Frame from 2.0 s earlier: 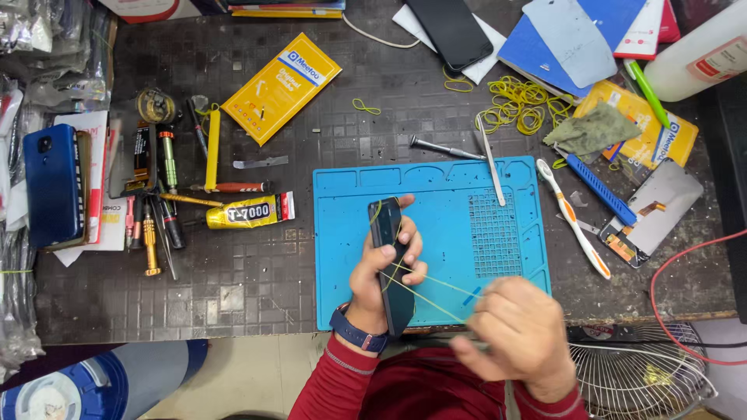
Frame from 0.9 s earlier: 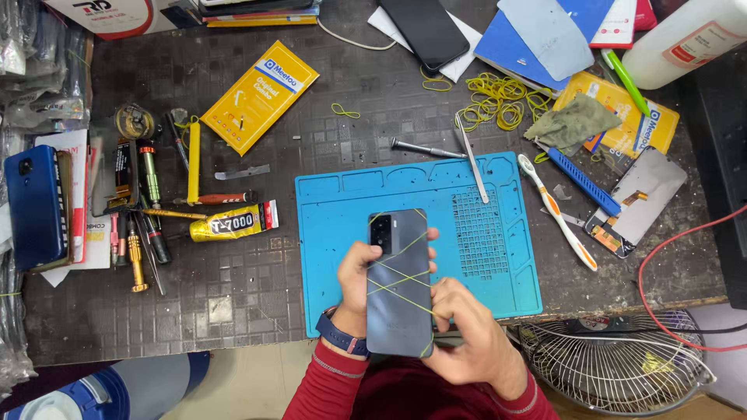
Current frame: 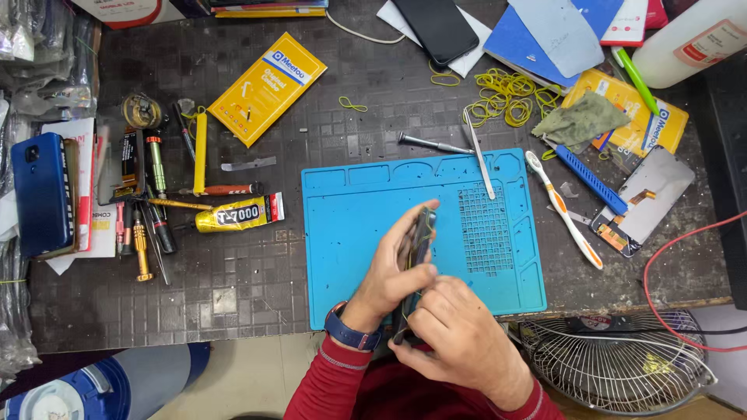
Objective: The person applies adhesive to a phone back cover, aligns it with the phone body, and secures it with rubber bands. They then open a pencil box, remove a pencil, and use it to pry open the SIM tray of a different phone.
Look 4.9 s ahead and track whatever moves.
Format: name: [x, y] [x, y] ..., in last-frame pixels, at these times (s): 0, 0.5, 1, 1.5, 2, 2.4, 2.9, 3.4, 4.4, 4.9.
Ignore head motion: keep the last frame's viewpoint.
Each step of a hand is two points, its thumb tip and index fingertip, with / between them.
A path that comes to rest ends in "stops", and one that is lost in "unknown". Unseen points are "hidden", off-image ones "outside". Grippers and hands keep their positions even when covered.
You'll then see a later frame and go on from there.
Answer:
dark grey phone: [413, 268] [370, 262] [347, 262] [335, 269] [348, 277] [359, 278] [364, 246] [329, 122] outside outside
long yellow rubber band: [412, 274] [377, 280] [348, 271] [336, 275] [348, 282] [360, 282] [367, 248] [333, 122] outside outside
left hand: [433, 272]/[435, 205] [347, 244]/[410, 191] [323, 243]/[388, 185] [317, 247]/[393, 187] [328, 248]/[383, 183] [337, 242]/[390, 184] [344, 221]/[366, 183] [327, 117]/[336, 112] outside [366, 39]/[359, 49]
right hand: [396, 342]/[424, 327] [414, 336]/[417, 325] [406, 332]/[393, 318] [409, 326]/[401, 318] [409, 323]/[402, 320] [441, 315]/[426, 291] [432, 313]/[421, 307] [435, 307]/[428, 309] [427, 306]/[429, 310] [422, 308]/[423, 311]

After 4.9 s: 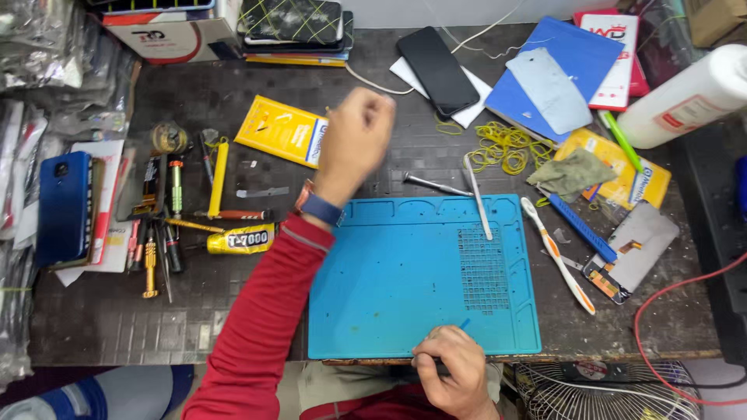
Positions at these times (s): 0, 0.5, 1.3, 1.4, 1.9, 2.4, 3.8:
white and red WD box: [614, 58] [614, 58] [614, 58] [614, 58] [614, 58] [601, 31] [586, 44]
left hand: [390, 101]/[382, 108] [443, 211]/[439, 204] [443, 202]/[444, 196] [440, 201]/[442, 195] stops
right hand: [421, 350]/[421, 352] [416, 354]/[416, 355] [417, 351]/[419, 351] [441, 330]/[439, 331] [610, 74]/[641, 52] [590, 75]/[641, 65] [648, 43]/[648, 45]

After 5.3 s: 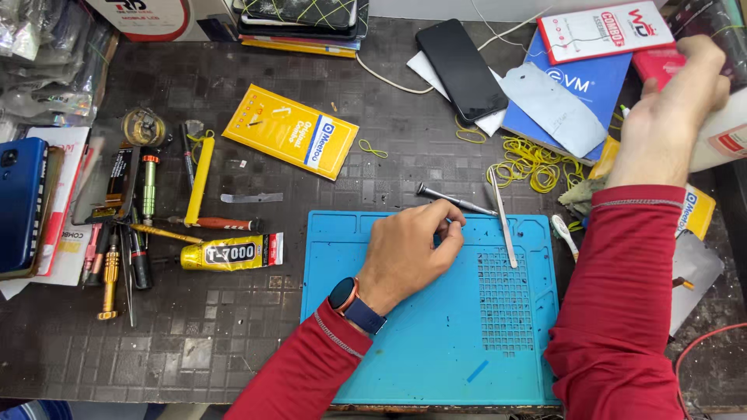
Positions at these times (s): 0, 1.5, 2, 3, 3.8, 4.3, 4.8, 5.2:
red paper pouch: [659, 66] [638, 274] [561, 316] [495, 315] [527, 296] [539, 262] [531, 249] [530, 243]
left hand: [456, 228]/[457, 223] [435, 211]/[528, 286] [460, 371]/[530, 336] [452, 368]/[524, 314] [451, 348]/[510, 321] [452, 343]/[521, 306] [466, 345]/[523, 316] [472, 355]/[522, 311]
right hand: [694, 44]/[701, 47] [641, 258]/[645, 219] [605, 327]/[578, 265] [595, 346]/[538, 295] [587, 309]/[571, 256] [609, 247]/[624, 222] [591, 193]/[591, 180] [601, 198]/[621, 186]

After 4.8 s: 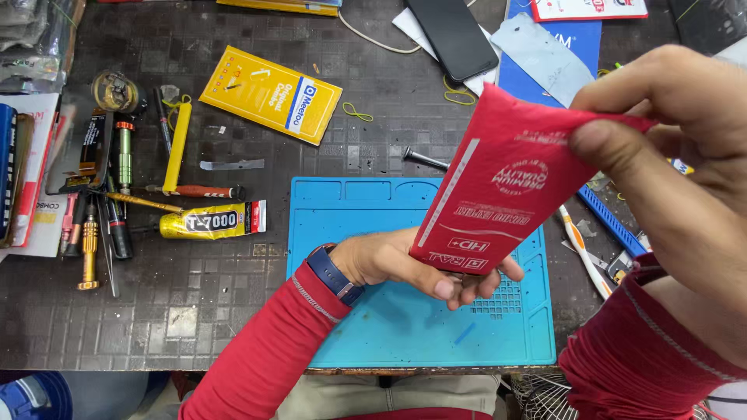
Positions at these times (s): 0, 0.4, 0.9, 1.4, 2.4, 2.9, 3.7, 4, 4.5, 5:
red paper pouch: [508, 181] [510, 175] [507, 189] [503, 209] [517, 182] [537, 155] [630, 132] [627, 131] [640, 138] [654, 58]
blue phone: hidden hidden hidden hidden hidden [479, 276] [505, 234] [507, 225] [519, 206] [546, 188]
yellow rubber band: hidden hidden hidden hidden hidden hidden [500, 234] [499, 220] [514, 207] [498, 207]
left hand: [446, 295]/[505, 269] [452, 305]/[505, 264] [450, 318]/[498, 282] [413, 297]/[498, 264] [454, 277]/[505, 285] [469, 279]/[499, 290] [485, 282]/[535, 236] [492, 257]/[533, 225] [495, 245]/[515, 183] [462, 234]/[504, 173]
right hand: [574, 128]/[575, 115] [585, 131]/[606, 118] [535, 152]/[566, 116] [537, 179]/[558, 150] [559, 111]/[564, 94] [597, 92]/[598, 75] [594, 75]/[617, 31] [582, 86]/[607, 32] [577, 112]/[604, 41] [573, 133]/[602, 50]

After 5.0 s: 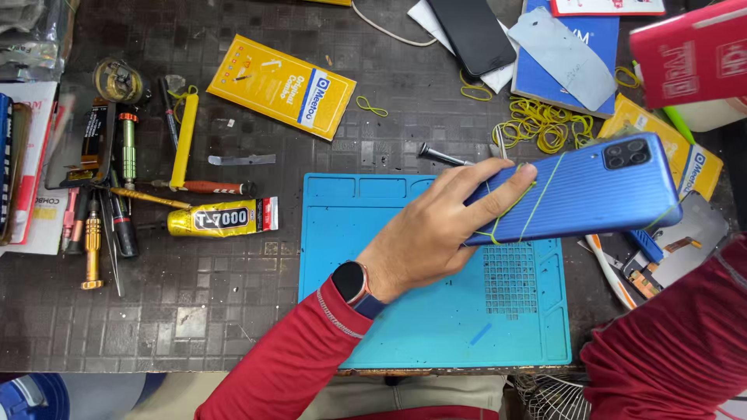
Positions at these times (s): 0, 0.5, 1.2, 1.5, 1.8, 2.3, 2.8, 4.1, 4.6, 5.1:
blue phone: [572, 190] [544, 173] [523, 196] [519, 196] [514, 194] [486, 157] [465, 145] [435, 120] [449, 114] [431, 179]
yellow rubber band: [519, 208] [509, 195] [557, 178] [553, 177] [548, 180] [543, 144] [547, 142] hidden hidden hidden
left hand: [478, 233]/[531, 174] [496, 229]/[514, 169] [484, 233]/[523, 214] [484, 235]/[518, 214] [475, 228]/[507, 210] [446, 165]/[451, 167] [407, 125]/[437, 143] [365, 103]/[411, 83] [375, 114]/[401, 89] [361, 124]/[405, 121]
right hand: [607, 134]/[644, 45] [583, 146]/[617, 40] [544, 181]/[541, 136] [541, 183]/[540, 136] [540, 178]/[536, 130] [536, 150]/[542, 133] [542, 141]/[534, 135] [527, 102]/[539, 76] [488, 123]/[496, 93] [445, 245]/[468, 175]

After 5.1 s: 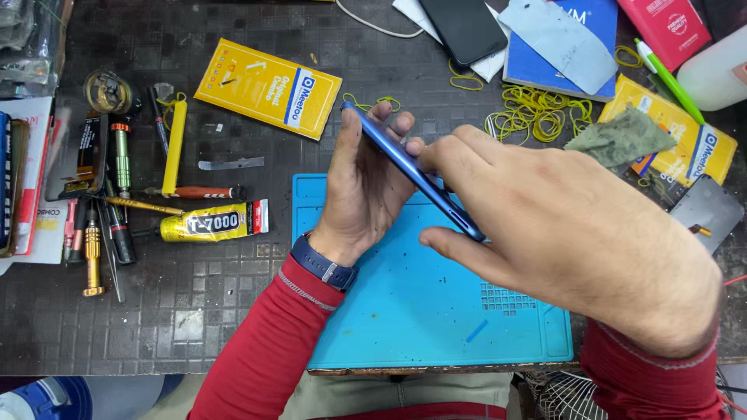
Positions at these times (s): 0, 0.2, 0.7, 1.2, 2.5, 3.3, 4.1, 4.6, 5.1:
blue phone: [413, 170] [413, 174] [445, 224] [449, 222] [472, 259] [497, 295] [489, 289] [490, 291] [468, 246]
left hand: [341, 118]/[388, 112] [352, 117]/[385, 111] [441, 211]/[449, 129] [462, 252]/[461, 140] [500, 304]/[508, 222] [515, 340]/[568, 316] [506, 319]/[552, 311] [509, 320]/[535, 313] [501, 298]/[483, 225]
right hand: [426, 239]/[447, 165] [452, 257]/[450, 183] [487, 226]/[482, 142] [462, 236]/[457, 162] [499, 295]/[517, 274] [542, 372]/[557, 351] [539, 376]/[540, 364] [522, 335]/[526, 324] [547, 358]/[532, 302]

